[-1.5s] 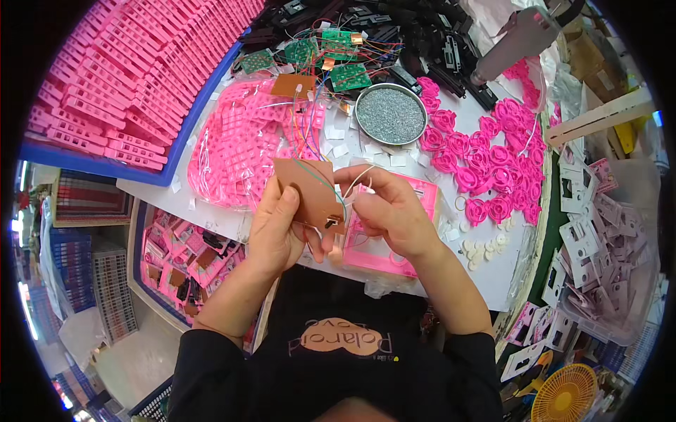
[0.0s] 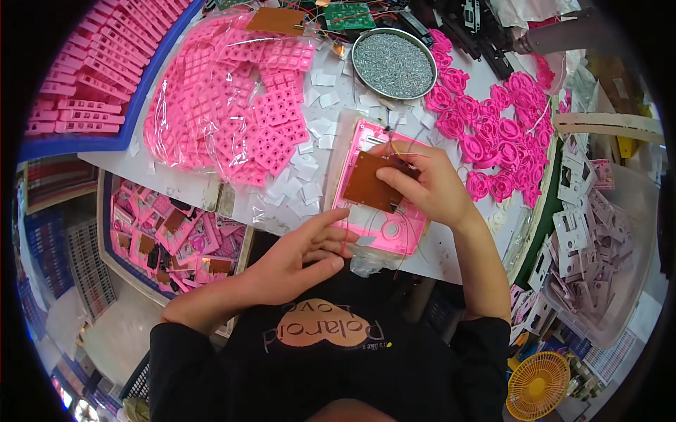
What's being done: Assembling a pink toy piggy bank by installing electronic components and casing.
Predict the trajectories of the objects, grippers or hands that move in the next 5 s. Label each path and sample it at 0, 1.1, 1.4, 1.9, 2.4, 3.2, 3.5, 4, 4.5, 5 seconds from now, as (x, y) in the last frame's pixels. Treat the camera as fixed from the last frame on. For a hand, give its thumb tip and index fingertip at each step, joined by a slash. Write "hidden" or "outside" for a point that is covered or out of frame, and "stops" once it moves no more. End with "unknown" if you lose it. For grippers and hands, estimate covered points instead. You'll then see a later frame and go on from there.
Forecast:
gray electric screwdriver: (565, 36) (565, 36) (586, 96) (560, 101) (568, 266) (518, 197) (505, 194) (526, 247) (491, 232) (531, 246)
left hand: (338, 266)/(347, 209) (340, 239)/(350, 205) (389, 68)/(388, 65) (395, 44)/(386, 42) (383, 214)/(381, 207) (361, 210)/(356, 201) (358, 211)/(357, 200) (366, 210)/(367, 203) (333, 196)/(319, 195) (355, 213)/(355, 206)
right hand: (382, 174)/(375, 155) (453, 212)/(471, 181) (559, 70)/(547, 52) (501, 79)/(494, 63) (506, 287)/(516, 236) (422, 170)/(436, 157) (398, 174)/(415, 157) (429, 257)/(435, 221) (375, 225)/(388, 207) (436, 262)/(433, 218)

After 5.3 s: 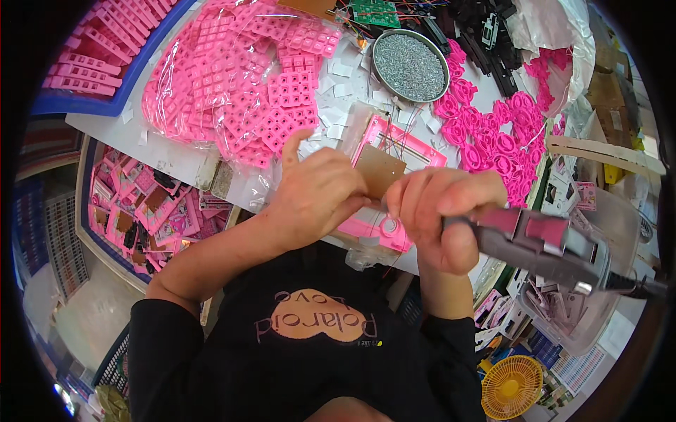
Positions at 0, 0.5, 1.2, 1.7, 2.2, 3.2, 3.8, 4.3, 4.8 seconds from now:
gray electric screwdriver: (523, 241) (493, 175) (562, 93) stops
left hand: (358, 201)/(359, 187) (353, 235)/(353, 224) (358, 210)/(356, 204) (360, 208)/(359, 202) (360, 204)/(359, 199) (356, 203)/(356, 197) (359, 209)/(362, 199) (358, 202)/(360, 192) (358, 209)/(365, 199)
right hand: (441, 233)/(447, 203) (376, 146)/(396, 138) (382, 214)/(381, 197) (380, 204)/(384, 201) (380, 210)/(384, 206) (379, 205)/(384, 201) (376, 211)/(384, 203) (366, 227)/(369, 215) (363, 226)/(363, 213)

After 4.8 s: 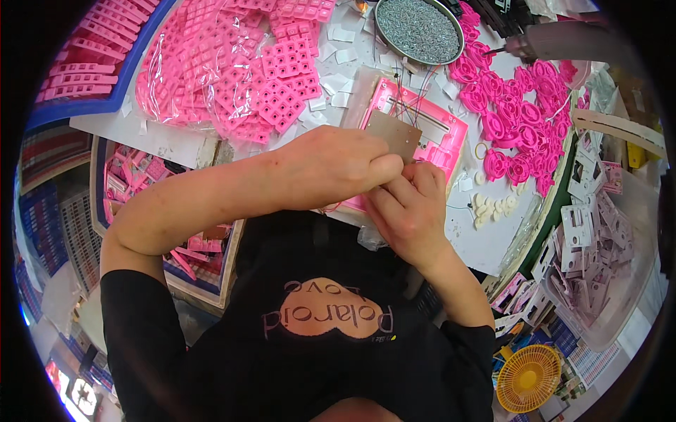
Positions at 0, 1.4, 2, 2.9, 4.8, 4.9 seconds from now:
left hand: (369, 182)/(375, 171) (361, 156)/(383, 143) (388, 189)/(399, 190) (402, 207)/(432, 188) (390, 130)/(390, 122) (390, 122)/(388, 113)
right hand: (375, 201)/(374, 186) (379, 215)/(371, 194) (404, 202)/(410, 182) (421, 222)/(422, 210) (414, 113)/(427, 116) (413, 113)/(427, 115)

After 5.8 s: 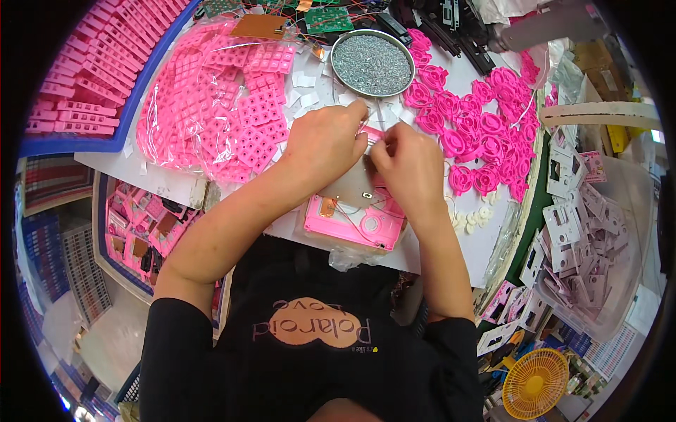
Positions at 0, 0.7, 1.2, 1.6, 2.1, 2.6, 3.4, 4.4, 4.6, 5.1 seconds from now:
left hand: (365, 135)/(358, 120) (372, 141)/(374, 132) (371, 140)/(376, 134) (371, 161)/(376, 159) (366, 158)/(382, 145) (359, 155)/(368, 147) (368, 160)/(372, 154) (368, 155)/(370, 147) (371, 153)/(372, 149) (369, 159)/(376, 155)
right hand: (380, 139)/(389, 145) (389, 154)/(392, 135) (395, 166)/(401, 160) (388, 165)/(395, 161) (383, 187)/(385, 184) (379, 200)/(384, 196) (374, 197)/(381, 195) (390, 186)/(392, 176) (392, 173)/(393, 166) (390, 177)/(389, 167)

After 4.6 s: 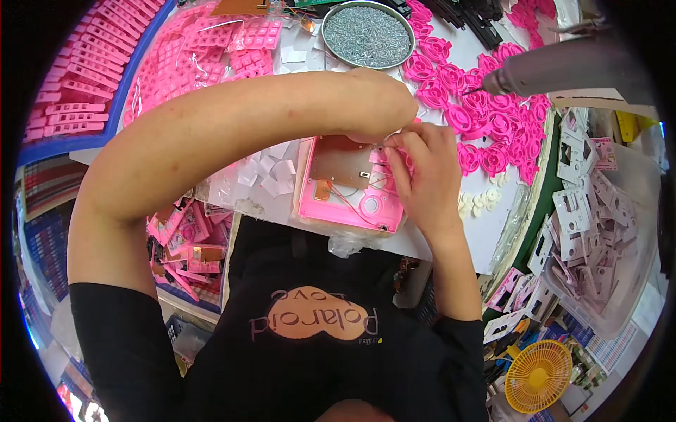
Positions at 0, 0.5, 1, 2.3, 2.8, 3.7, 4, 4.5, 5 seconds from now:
left hand: (371, 130)/(373, 125) (369, 136)/(376, 131) (374, 130)/(380, 124) (357, 130)/(352, 122) (350, 133)/(353, 125) (333, 129)/(331, 118) (334, 135)/(339, 127) (343, 143)/(343, 134) (341, 147)/(346, 142)
right hand: (394, 152)/(395, 143) (391, 156)/(391, 144) (393, 175)/(384, 154) (376, 132)/(381, 124) (439, 48)/(444, 28) (352, 174)/(350, 117) (354, 174)/(354, 110) (383, 180)/(383, 143) (373, 183)/(369, 143)

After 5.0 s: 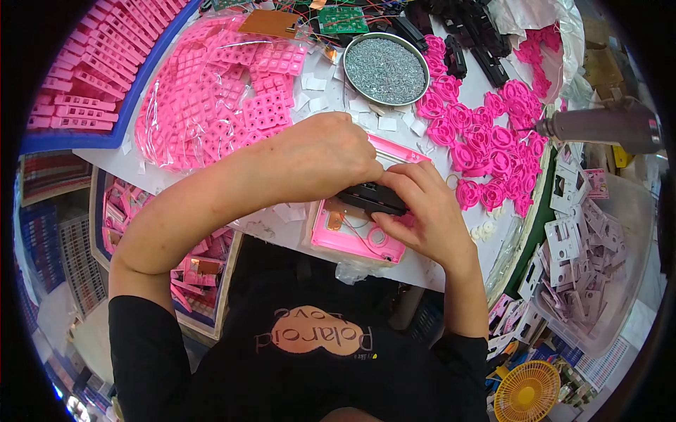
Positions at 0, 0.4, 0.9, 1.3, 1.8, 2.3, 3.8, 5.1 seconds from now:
gray electric screwdriver: (600, 127) (600, 127) (600, 127) (600, 127) (569, 97) (568, 226) (507, 260) (574, 53)
black plastic module: (373, 197) (370, 198) (356, 195) (370, 195) (375, 193) (375, 193) (370, 202) (390, 156)
left hand: (356, 181)/(361, 176) (353, 181)/(352, 174) (361, 180)/(356, 171) (370, 163)/(366, 156) (394, 83)/(377, 75) (383, 198)/(386, 188) (357, 220)/(362, 186) (362, 199)/(370, 148)
right hand: (382, 216)/(383, 180) (381, 214)/(376, 183) (381, 216)/(373, 184) (388, 219)/(386, 175) (565, 97)/(559, 66) (537, 236)/(547, 159) (395, 225)/(423, 188) (416, 148)/(433, 140)

